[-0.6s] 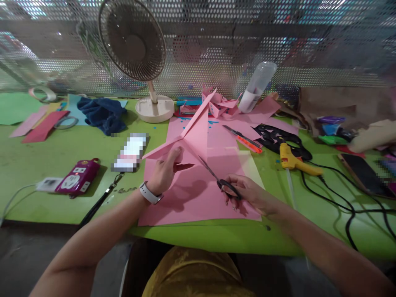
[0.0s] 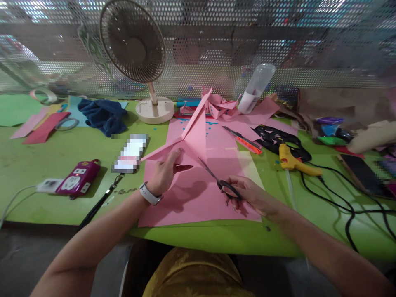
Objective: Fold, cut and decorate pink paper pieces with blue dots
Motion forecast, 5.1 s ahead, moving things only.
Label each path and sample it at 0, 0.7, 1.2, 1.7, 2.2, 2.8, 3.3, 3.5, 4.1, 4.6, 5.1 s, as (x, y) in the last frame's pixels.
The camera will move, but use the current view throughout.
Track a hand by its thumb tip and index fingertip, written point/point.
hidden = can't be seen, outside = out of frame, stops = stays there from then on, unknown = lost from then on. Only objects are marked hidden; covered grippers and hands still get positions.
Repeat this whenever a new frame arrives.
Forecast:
left hand: (186, 161)/(183, 155) (182, 148)/(177, 161) (184, 150)/(180, 163) (182, 150)/(178, 163) (183, 151)/(180, 162) (182, 150)/(182, 160) (182, 151)/(182, 159) (183, 152)/(183, 158) (182, 152)/(184, 159) (190, 161)/(189, 158) (190, 161)/(189, 162)

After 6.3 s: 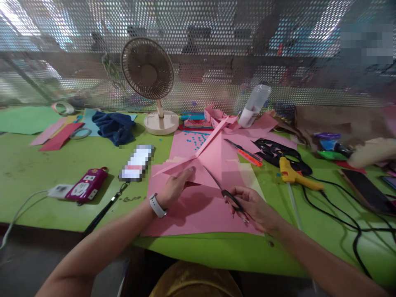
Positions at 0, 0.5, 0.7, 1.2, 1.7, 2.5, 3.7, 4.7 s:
black-handled scissors: (222, 190) (222, 189) (223, 189) (222, 189) (224, 189) (223, 189) (232, 194) (253, 152)
left hand: (189, 181)/(196, 171) (189, 181)/(197, 171) (191, 182)/(198, 172) (188, 185)/(198, 174) (192, 186)/(200, 176) (191, 188)/(202, 176) (186, 158)/(181, 168) (189, 160)/(183, 169)
right hand: (224, 197)/(227, 200) (223, 196)/(227, 200) (224, 196)/(227, 200) (224, 196)/(227, 200) (224, 195)/(226, 199) (223, 195)/(227, 199) (231, 198)/(232, 201) (254, 155)/(257, 158)

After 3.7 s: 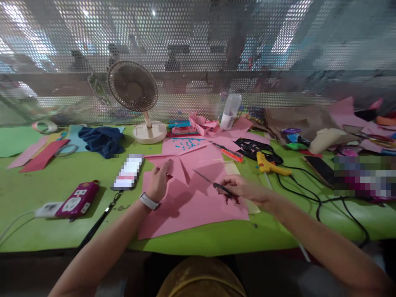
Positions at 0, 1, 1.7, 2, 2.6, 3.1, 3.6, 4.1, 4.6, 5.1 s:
folded pink paper piece: (181, 163) (185, 167) (186, 172) (189, 174) (196, 185) (198, 189) stops
black-handled scissors: (213, 184) (232, 151) (227, 152) stops
left hand: (174, 161)/(171, 171) (177, 163)/(173, 171) (182, 166)/(179, 174) (186, 167)/(181, 176) (189, 179)/(191, 187) (191, 191)/(195, 188) (189, 186)/(193, 185) (189, 190)/(195, 187) (187, 195)/(193, 192) (188, 197)/(194, 192)
right hand: (216, 189)/(219, 194) (234, 153)/(238, 156) (226, 159)/(226, 153) (223, 179)/(211, 171) (216, 192)/(204, 191) (210, 191)/(206, 191) (206, 189)/(204, 190) (204, 186)/(203, 184) (204, 186)/(202, 183) (205, 185)/(202, 180)

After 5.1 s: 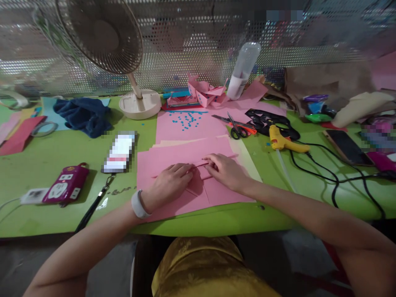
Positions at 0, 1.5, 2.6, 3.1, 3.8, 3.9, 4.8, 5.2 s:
left hand: (188, 179)/(195, 174) (198, 185)/(200, 180) (202, 193)/(203, 184) (203, 195)/(198, 190) (202, 195)/(201, 190) (203, 196)/(201, 191) (206, 183)/(191, 194) (192, 193)/(195, 165)
right hand: (207, 166)/(203, 161) (219, 173)/(211, 159) (215, 206)/(202, 176) (219, 175)/(224, 177) (223, 178)/(233, 176) (221, 175)/(231, 174) (207, 184)/(220, 180) (208, 192)/(225, 189)

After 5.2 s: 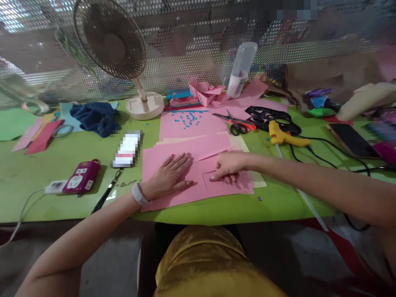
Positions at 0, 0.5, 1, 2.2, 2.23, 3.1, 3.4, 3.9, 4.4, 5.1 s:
left hand: (192, 184)/(195, 159) (193, 192)/(194, 159) (181, 170)/(191, 158) (180, 166)/(189, 157) (180, 166)/(189, 157) (191, 179)/(195, 173) (189, 175)/(197, 170) (187, 176)/(196, 170) (184, 178)/(196, 170) (184, 179)/(197, 173)
right hand: (206, 183)/(223, 181) (200, 171)/(194, 170) (195, 170)/(198, 170) (191, 189)/(193, 174) (191, 189)/(192, 173) (204, 174)/(203, 166) (205, 175)/(204, 167) (207, 177)/(203, 168) (214, 171)/(205, 167) (207, 176)/(198, 168)

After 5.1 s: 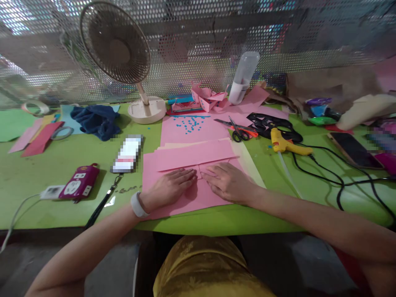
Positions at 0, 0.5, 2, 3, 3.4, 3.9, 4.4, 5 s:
left hand: (186, 186)/(199, 180) (186, 188)/(198, 180) (183, 188)/(197, 181) (198, 181)/(185, 192) (181, 184)/(167, 195) (190, 175)/(195, 170) (199, 181)/(204, 179) (200, 184)/(207, 173)
right hand: (209, 184)/(201, 175) (204, 193)/(199, 177) (197, 183)/(209, 183) (197, 185)/(210, 184) (199, 182)/(211, 184) (213, 178)/(209, 179) (221, 177)/(218, 177) (222, 176)/(214, 173)

